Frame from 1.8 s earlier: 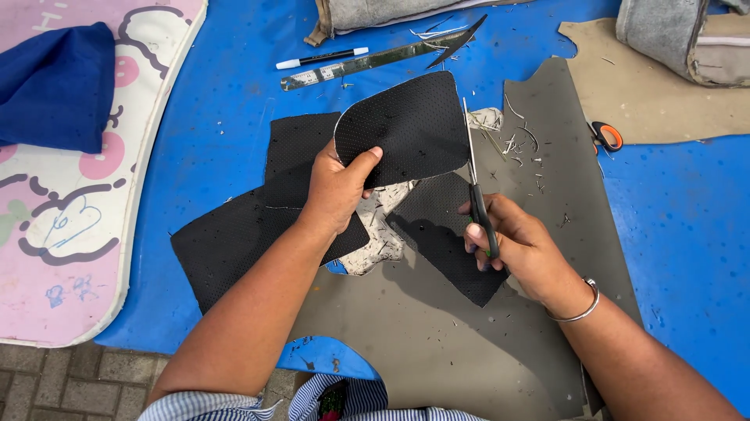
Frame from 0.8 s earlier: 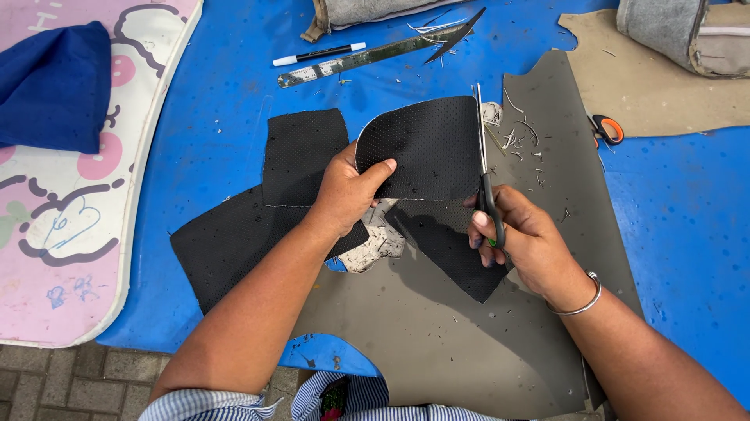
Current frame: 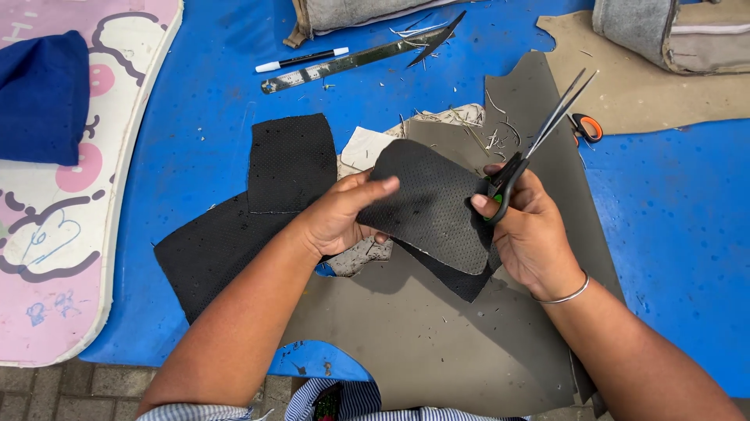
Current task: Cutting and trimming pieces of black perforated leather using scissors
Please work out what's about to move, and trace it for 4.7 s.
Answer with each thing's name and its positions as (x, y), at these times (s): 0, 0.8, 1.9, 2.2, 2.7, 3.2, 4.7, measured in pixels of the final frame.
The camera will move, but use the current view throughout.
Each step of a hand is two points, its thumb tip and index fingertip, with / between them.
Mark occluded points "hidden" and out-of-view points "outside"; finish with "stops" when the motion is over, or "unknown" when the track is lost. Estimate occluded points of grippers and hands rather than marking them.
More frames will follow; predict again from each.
black perforated leather piece with rounded corners: (427, 205) (370, 129) (406, 164) (419, 181) (446, 192) (379, 140) (401, 162)
scissors with black and green handles: (523, 160) (444, 193) (467, 182) (475, 176) (537, 156) (458, 184) (466, 180)
left hand: (398, 182)/(403, 186) (374, 162)/(349, 119) (403, 200)/(397, 157) (409, 213)/(411, 175) (352, 146)/(421, 157) (358, 149)/(345, 124) (375, 164)/(370, 137)
right hand: (470, 202)/(488, 172) (443, 240)/(434, 216) (458, 224)/(453, 209) (461, 220)/(460, 203) (486, 187)/(502, 162) (453, 225)/(450, 199) (463, 220)/(456, 210)

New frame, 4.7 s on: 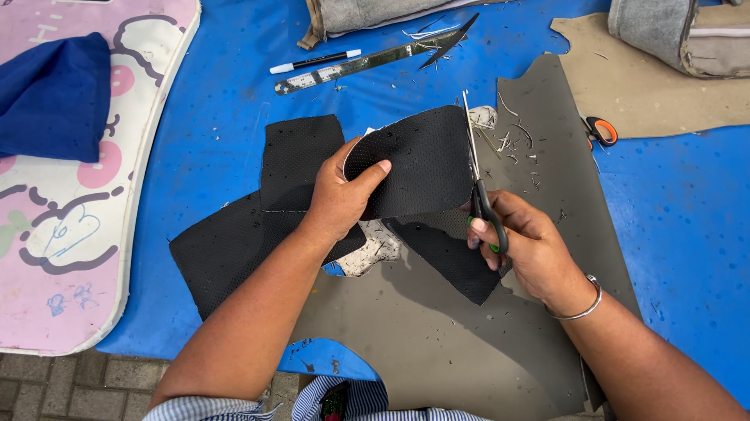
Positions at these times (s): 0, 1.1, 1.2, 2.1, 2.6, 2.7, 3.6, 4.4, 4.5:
black perforated leather piece with rounded corners: (412, 164) (448, 194) (439, 214) (395, 142) (412, 160) (410, 158) (379, 128) (411, 157) (419, 167)
scissors with black and green handles: (478, 182) (528, 171) (519, 175) (463, 196) (473, 189) (472, 189) (457, 195) (473, 186) (477, 188)
left hand: (387, 165)/(382, 138) (396, 192)/(444, 184) (427, 233)/(432, 209) (403, 173)/(391, 142) (412, 188)/(407, 156) (411, 189)/(405, 155) (389, 163)/(372, 130) (412, 188)/(404, 153) (417, 197)/(413, 162)
right hand: (474, 222)/(467, 212) (473, 203)/(487, 176) (473, 210)/(485, 183) (461, 237)/(450, 219) (468, 231)/(464, 220) (469, 234)/(466, 221) (461, 242)/(452, 226) (470, 229)/(464, 222) (471, 226)/(466, 218)

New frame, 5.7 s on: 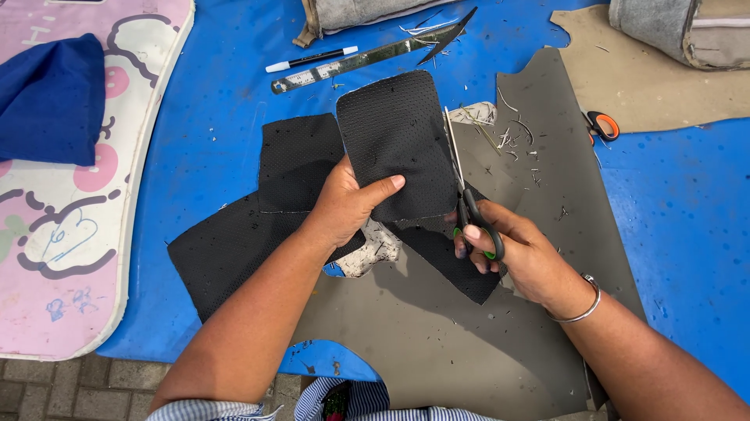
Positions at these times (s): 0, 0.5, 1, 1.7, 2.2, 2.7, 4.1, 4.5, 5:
black perforated leather piece with rounded corners: (397, 146) (415, 169) (423, 185) (375, 131) (395, 147) (385, 140) (415, 174) (421, 183) (423, 188)
scissors with black and green handles: (463, 189) (476, 182) (484, 178) (451, 198) (464, 190) (456, 196) (474, 185) (481, 179) (484, 177)
left hand: (402, 179)/(391, 146) (414, 198)/(413, 166) (415, 212)/(422, 181) (388, 163)/(379, 136) (402, 180)/(396, 151) (397, 171)/(390, 141) (414, 202)/(418, 172) (419, 209)/(424, 180) (417, 213)/(424, 185)
right hand: (466, 228)/(451, 223) (476, 220)/(473, 223) (481, 216)/(474, 213) (456, 238)/(446, 229) (466, 229)/(451, 223) (459, 238)/(451, 229) (475, 224)/(471, 227) (480, 219)/(475, 222) (483, 216)/(479, 220)

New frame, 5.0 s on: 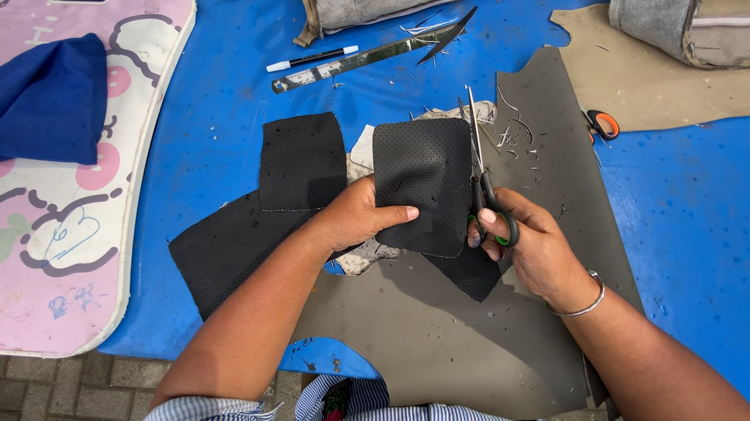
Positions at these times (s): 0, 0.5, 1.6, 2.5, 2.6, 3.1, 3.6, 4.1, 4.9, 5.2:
black perforated leather piece with rounded corners: (422, 186) (430, 235) (390, 136) (402, 149) (406, 153) (412, 160) (415, 164) (418, 166) (437, 237) (454, 210)
scissors with black and green handles: (482, 174) (537, 158) (464, 182) (470, 178) (473, 177) (476, 175) (478, 176) (482, 173) (519, 161) (542, 153)
left hand: (416, 211)/(422, 183) (410, 253)/(429, 235) (370, 146)/(356, 123) (377, 156)/(368, 127) (379, 160)/(370, 133) (385, 167)/(380, 139) (387, 170)/(383, 141) (389, 172)/(385, 144) (417, 230)/(426, 202) (410, 222)/(462, 200)
right hand: (481, 214)/(477, 217) (483, 199)/(493, 163) (462, 226)/(457, 206) (466, 218)/(458, 205) (470, 217)/(461, 203) (469, 213)/(464, 210) (475, 215)/(473, 215) (477, 211)/(473, 207) (475, 206)/(487, 165) (492, 188)/(501, 163)

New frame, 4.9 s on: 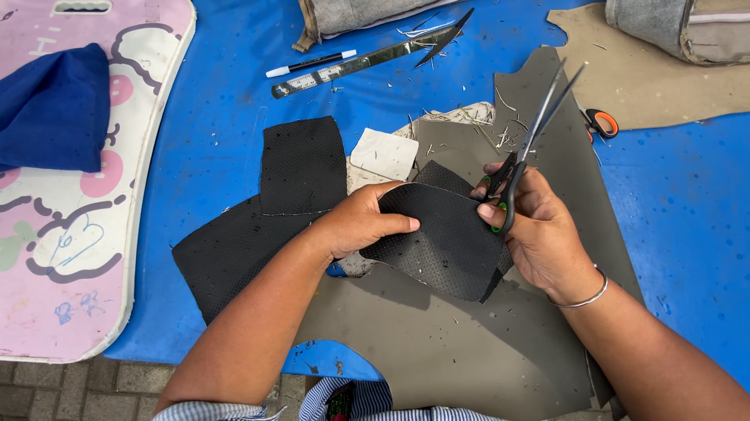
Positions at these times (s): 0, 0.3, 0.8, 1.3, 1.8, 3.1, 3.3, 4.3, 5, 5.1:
black perforated leather piece with rounded corners: (438, 239) (455, 211) (444, 202) (387, 146) (378, 142) (412, 169) (410, 168) (447, 205) (385, 130) (388, 131)
scissors with black and green handles: (519, 161) (543, 153) (546, 155) (463, 184) (450, 193) (471, 180) (469, 182) (544, 156) (453, 191) (454, 192)
left hand: (419, 232)/(428, 204) (411, 224)/(463, 202) (415, 235)/(445, 213) (392, 166)/(376, 141) (381, 154)/(363, 131) (407, 184)/(398, 157) (407, 185)/(398, 159) (396, 171)/(434, 189) (377, 151)/(360, 134) (380, 153)/(363, 136)
right hand: (476, 207)/(488, 166) (493, 189)/(502, 164) (489, 187)/(502, 165) (462, 228)/(456, 205) (457, 236)/(448, 218) (471, 221)/(465, 218) (471, 226)/(470, 223) (490, 191)/(504, 163) (456, 235)/(449, 213) (454, 237)/(450, 213)

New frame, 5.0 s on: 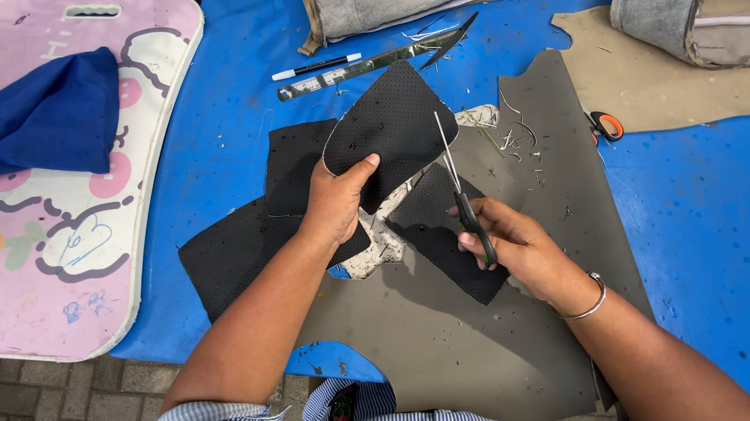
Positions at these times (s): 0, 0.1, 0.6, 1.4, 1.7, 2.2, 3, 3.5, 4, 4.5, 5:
black perforated leather piece with rounded corners: (390, 132) (393, 134) (403, 147) (411, 164) (414, 168) (430, 179) (449, 195) (458, 196) (423, 183) (395, 152) (371, 135)
scissors with black and green handles: (458, 193) (459, 194) (466, 187) (468, 185) (473, 183) (485, 177) (515, 172) (535, 164) (499, 182) (460, 199) (452, 200)
left hand: (382, 153)/(365, 136) (385, 155)/(368, 138) (395, 164)/(381, 143) (405, 178)/(396, 158) (406, 183)/(400, 165) (414, 194)/(410, 171) (447, 228)/(442, 189) (455, 311)/(478, 215) (422, 198)/(428, 173) (394, 174)/(375, 135) (378, 160)/(351, 129)
right hand: (460, 237)/(454, 215) (459, 240)/(454, 216) (466, 228)/(459, 213) (469, 228)/(461, 210) (473, 224)/(463, 210) (479, 220)/(475, 208) (472, 209)/(484, 195) (491, 191)/(501, 179) (466, 224)/(474, 202) (453, 244)/(447, 220) (455, 242)/(451, 226)

